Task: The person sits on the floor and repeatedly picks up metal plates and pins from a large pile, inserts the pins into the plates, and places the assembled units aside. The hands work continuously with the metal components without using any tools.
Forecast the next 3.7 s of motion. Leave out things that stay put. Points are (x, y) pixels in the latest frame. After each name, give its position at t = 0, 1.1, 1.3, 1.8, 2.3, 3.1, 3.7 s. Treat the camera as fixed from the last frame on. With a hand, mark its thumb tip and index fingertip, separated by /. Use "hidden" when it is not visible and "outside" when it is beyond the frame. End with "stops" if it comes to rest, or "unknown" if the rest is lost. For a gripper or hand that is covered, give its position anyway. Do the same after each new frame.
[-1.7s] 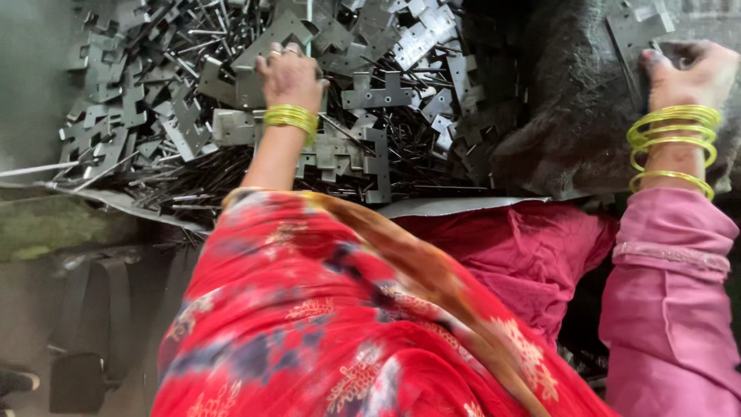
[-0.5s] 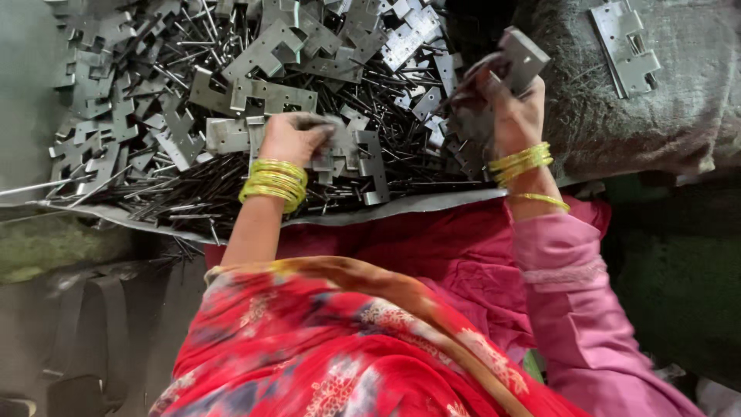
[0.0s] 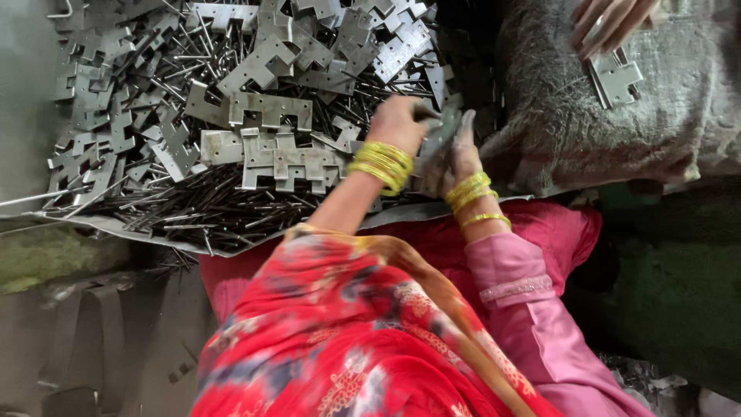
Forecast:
notched metal hinge plate: (442, 145) (625, 42) (625, 42) (625, 42) (625, 42) hidden hidden
notched metal hinge plate: (438, 133) (630, 44) (630, 44) (630, 44) (630, 44) hidden hidden
notched metal hinge plate: hidden (290, 47) (386, 125) (390, 89) (481, 133) (434, 129) (639, 17)
thin metal pin: hidden hidden hidden hidden (469, 150) (419, 116) hidden
left hand: (433, 123)/(431, 112) (284, 60)/(274, 48) (388, 125)/(373, 118) (323, 96)/(322, 92) (374, 52)/(374, 31) (413, 124)/(399, 113) (366, 121)/(357, 116)
right hand: (467, 115)/(430, 123) (541, 76)/(578, 51) (423, 114)/(414, 98) (401, 96)/(401, 95) (488, 117)/(469, 118) (434, 106)/(425, 106) (644, 28)/(692, 15)

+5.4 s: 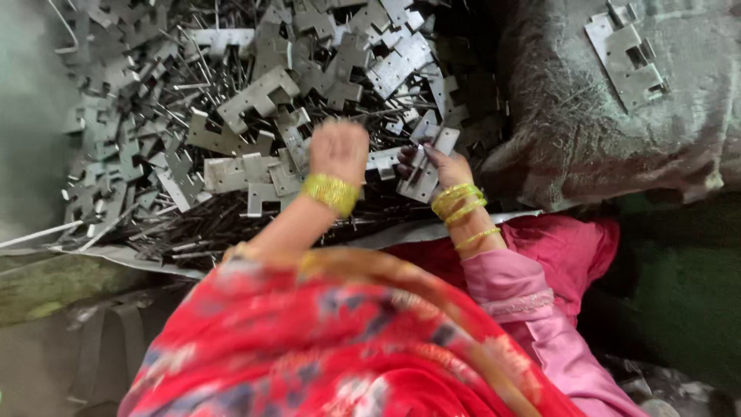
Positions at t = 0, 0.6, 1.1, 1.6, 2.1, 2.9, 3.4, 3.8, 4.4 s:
notched metal hinge plate: (426, 162) (412, 163) (371, 182) (496, 105) (574, 89) stops
notched metal hinge plate: hidden hidden (300, 136) (263, 155) (217, 179) (237, 190) (257, 173) (404, 151) (323, 221)
left hand: (340, 113)/(337, 123) (336, 69)/(335, 65) (370, 187)/(369, 183) (291, 150)/(280, 140) (210, 190)/(208, 184) (237, 194)/(238, 185) (274, 175)/(266, 162) (398, 127)/(396, 112) (327, 217)/(327, 206)
right hand: (426, 140)/(419, 138) (420, 140)/(400, 145) (388, 158)/(388, 144) (519, 123)/(536, 111) (409, 145)/(414, 128) (370, 111)/(367, 104) (395, 114)/(394, 114) (435, 123)/(409, 129) (364, 203)/(359, 173)

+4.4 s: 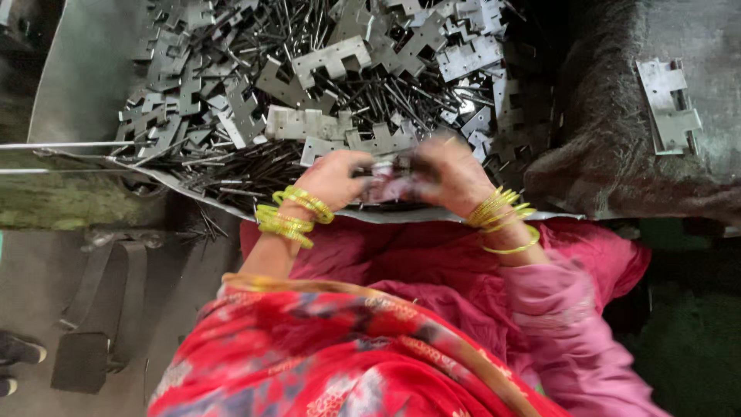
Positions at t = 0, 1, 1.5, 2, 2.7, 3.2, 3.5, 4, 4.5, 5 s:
notched metal hinge plate: (391, 180) outside stops
notched metal hinge plate: hidden (429, 130) (520, 130) (603, 129) (552, 146) (478, 165) (436, 161) (465, 144) (713, 76) (713, 76)
notched metal hinge plate: (331, 60) (331, 60) (331, 60) (331, 60) (331, 60) (331, 60) (331, 60) (340, 43) (471, 116) (443, 151)
thin metal pin: hidden hidden hidden (572, 144) (527, 155) hidden hidden hidden hidden hidden
left hand: (376, 184)/(376, 174) (420, 119)/(405, 98) (312, 121)/(309, 113) (466, 134)/(467, 136) (456, 122)/(448, 122) (465, 129)/(464, 119) (420, 167)/(411, 155) (335, 47)/(332, 45) (450, 102)/(451, 94) (329, 109)/(337, 104)
right hand: (415, 177)/(418, 146) (507, 120)/(501, 124) (438, 133)/(447, 130) (612, 108)/(599, 106) (539, 139)/(538, 125) (510, 135)/(464, 136) (439, 141)/(430, 138) (475, 165)/(474, 151) (507, 124)/(490, 131) (452, 150)/(451, 149)

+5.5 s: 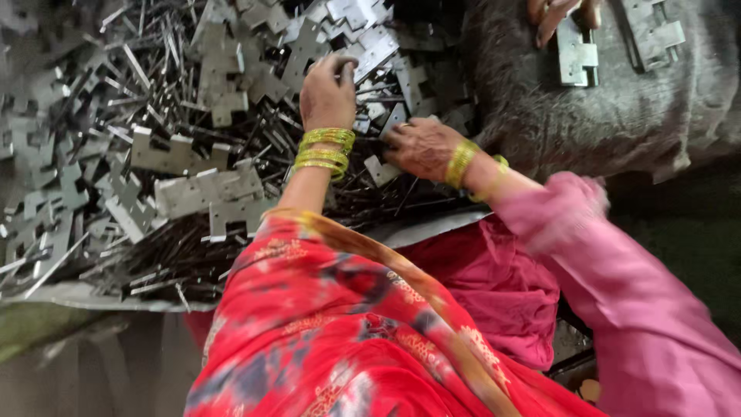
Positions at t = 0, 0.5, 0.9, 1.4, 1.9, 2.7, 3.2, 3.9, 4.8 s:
notched metal hinge plate: (384, 160) (518, 100) (399, 154) (370, 180) (361, 203) (567, 22) (552, 46) (552, 46) hidden
notched metal hinge plate: hidden (374, 50) (308, 161) (365, 187) (357, 208) (569, 25) (556, 47) (556, 47) hidden
notched metal hinge plate: (248, 208) (248, 208) (248, 208) (248, 208) (248, 208) (248, 208) (357, 134) (450, 148) (398, 197)
notched metal hinge plate: hidden hidden hidden hidden hidden hidden hidden (376, 119) (343, 173)
thin metal pin: hidden (469, 91) (407, 127) (358, 165) (425, 114) (536, 29) (536, 29) hidden hidden
thin metal pin: hidden hidden hidden hidden hidden hidden hidden (449, 83) (390, 191)
left hand: (350, 66)/(350, 67) (398, 86)/(397, 85) (292, 152)/(285, 141) (355, 198)/(335, 171) (355, 205)/(357, 200) (289, 169)/(279, 165) (258, 164)/(250, 156) (371, 138)/(365, 138) (335, 172)/(326, 168)
right hand: (401, 160)/(399, 156) (490, 128)/(489, 116) (395, 129)/(384, 137) (370, 147)/(355, 147) (388, 145)/(398, 106) (568, 52)/(634, 5) (350, 146)/(347, 143) (451, 129)/(444, 126) (402, 155)/(386, 158)

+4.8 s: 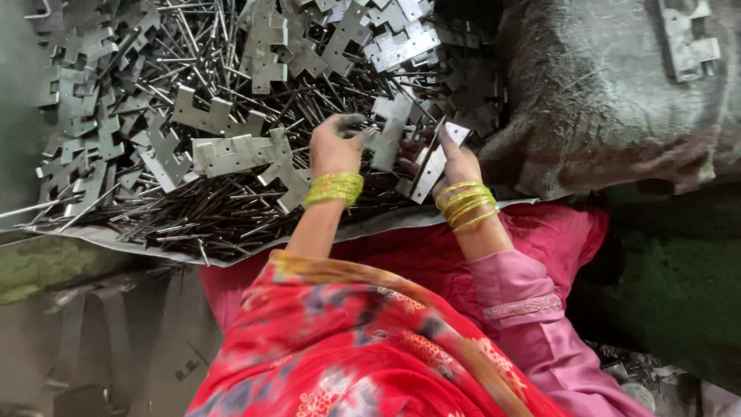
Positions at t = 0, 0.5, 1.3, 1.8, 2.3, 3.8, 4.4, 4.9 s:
notched metal hinge plate: (438, 162) (354, 164) (615, 41) stops
notched metal hinge plate: (389, 130) (357, 165) (619, 44) stops
notched metal hinge plate: hidden hidden (327, 171) (327, 171) (327, 169) (449, 125) (415, 126) (489, 21)
notched metal hinge plate: hidden hidden hidden hidden hidden (284, 133) (284, 133) (262, 138)
left hand: (377, 133)/(368, 128) (357, 168)/(354, 157) (255, 130)/(242, 121) (258, 144)/(240, 134) (309, 155)/(280, 127) (381, 28)/(377, 29) (395, 137)/(386, 126) (320, 151)/(309, 129)
right hand: (444, 125)/(427, 127) (378, 134)/(384, 106) (592, 43)/(677, 34) (320, 149)/(295, 115) (357, 157)/(350, 137) (456, 89)/(449, 92) (414, 97)/(424, 79) (489, 60)/(508, 46)

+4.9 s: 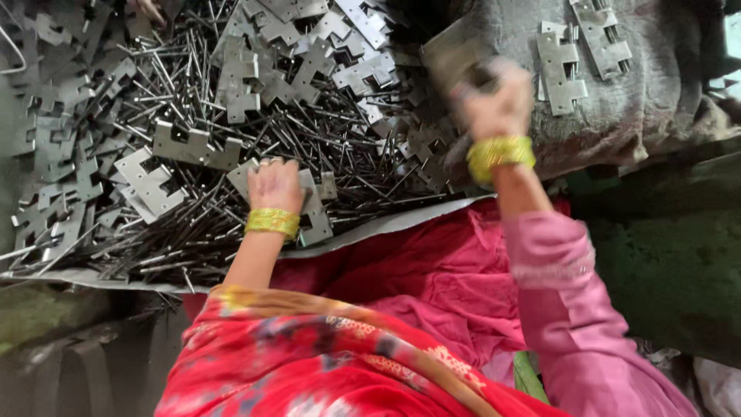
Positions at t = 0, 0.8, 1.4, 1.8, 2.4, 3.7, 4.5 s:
notched metal hinge plate: (457, 58) (606, 74) stops
notched metal hinge plate: (249, 180) (339, 154) (397, 103) (411, 99) (412, 157) (609, 5) (589, 40)
notched metal hinge plate: hidden hidden hidden hidden (343, 126) (612, 5) (593, 40)
left hand: (307, 185)/(294, 165) (326, 138)/(325, 126) (308, 167)/(300, 169) (303, 102)/(307, 102) (335, 131)/(328, 120) (300, 112)/(304, 113) (355, 140)/(352, 135)
right hand: (461, 92)/(477, 79) (357, 175)/(346, 153) (421, 112)/(421, 114) (419, 103)/(422, 96) (394, 150)/(389, 147) outside/(575, 1) (378, 160)/(363, 152)

